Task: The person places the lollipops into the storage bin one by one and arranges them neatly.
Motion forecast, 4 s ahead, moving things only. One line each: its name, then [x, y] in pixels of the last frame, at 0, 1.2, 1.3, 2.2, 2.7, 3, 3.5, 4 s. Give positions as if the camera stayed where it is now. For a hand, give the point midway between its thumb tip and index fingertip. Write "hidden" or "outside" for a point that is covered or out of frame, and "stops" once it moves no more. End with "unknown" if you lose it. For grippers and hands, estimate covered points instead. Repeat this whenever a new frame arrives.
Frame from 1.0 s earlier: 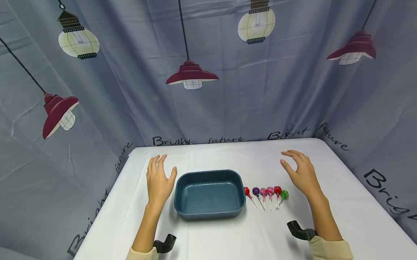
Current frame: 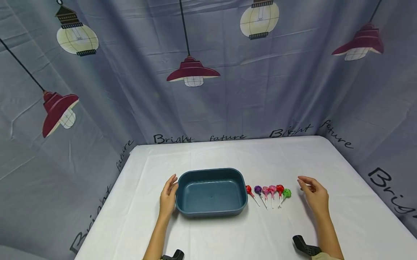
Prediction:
green lollipop: [286, 195] [286, 194] [286, 194] [287, 195] [289, 196] [289, 197] [280, 191] [264, 177]
right hand: [305, 179] [292, 191] [292, 192] [294, 193] [295, 194] [294, 194] [286, 189] [270, 175]

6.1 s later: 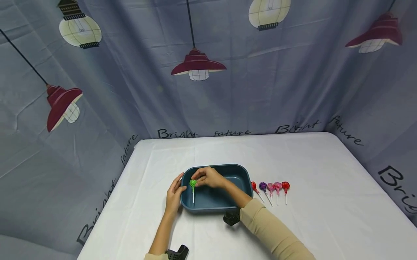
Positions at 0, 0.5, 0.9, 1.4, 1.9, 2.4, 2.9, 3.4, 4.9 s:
right hand: [199, 183] [199, 185] [197, 186] [197, 186] [197, 184] [198, 182] [202, 175] [230, 154] [292, 172]

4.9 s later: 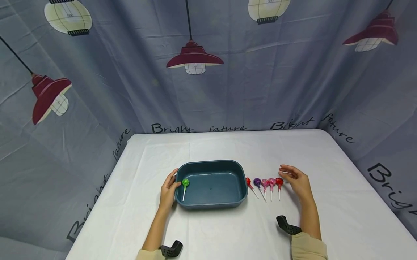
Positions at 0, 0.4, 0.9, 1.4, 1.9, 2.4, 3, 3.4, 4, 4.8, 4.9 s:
red lollipop: [280, 183] [280, 183] [280, 183] [279, 182] [279, 182] [280, 185] [273, 175] [259, 172] [236, 166] [220, 166] [218, 166]
right hand: [286, 169] [287, 172] [285, 177] [283, 179] [282, 180] [283, 182] [278, 175] [264, 171] [242, 166] [224, 165] [223, 165]

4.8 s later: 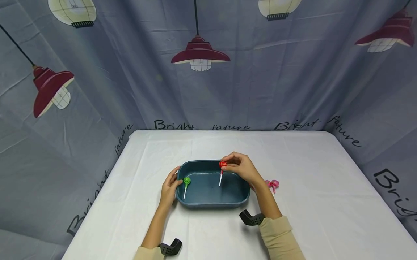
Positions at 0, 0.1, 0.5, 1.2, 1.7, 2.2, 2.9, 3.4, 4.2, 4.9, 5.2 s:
red lollipop: [223, 166] [221, 166] [214, 167] [198, 172] [196, 178] [195, 181] stops
right hand: [227, 165] [226, 166] [218, 167] [201, 172] [199, 177] [198, 179] [198, 180] [199, 178] [210, 177] [254, 159] [274, 162]

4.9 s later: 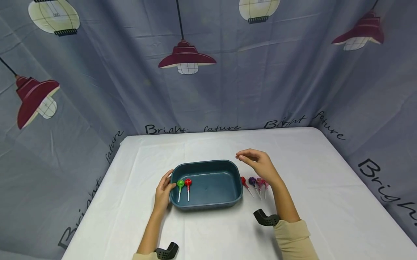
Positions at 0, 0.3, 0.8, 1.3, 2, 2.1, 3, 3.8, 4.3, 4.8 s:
pink lollipop: [267, 183] [267, 183] [267, 183] [267, 183] [267, 182] [267, 182] [264, 177] [230, 167] [201, 171] [195, 178]
right hand: [244, 157] [264, 159] [276, 167] [274, 175] [271, 180] [271, 181] [269, 176] [235, 165] [207, 169] [200, 177]

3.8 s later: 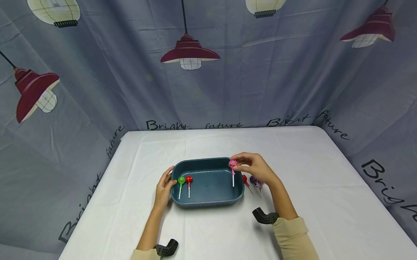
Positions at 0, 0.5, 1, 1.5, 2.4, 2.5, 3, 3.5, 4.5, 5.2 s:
pink lollipop: [233, 165] [203, 169] [197, 176] [197, 180] stops
right hand: [237, 164] [208, 167] [201, 175] [201, 178] [201, 179] [201, 178] [205, 173] [228, 164] [255, 172] [262, 176]

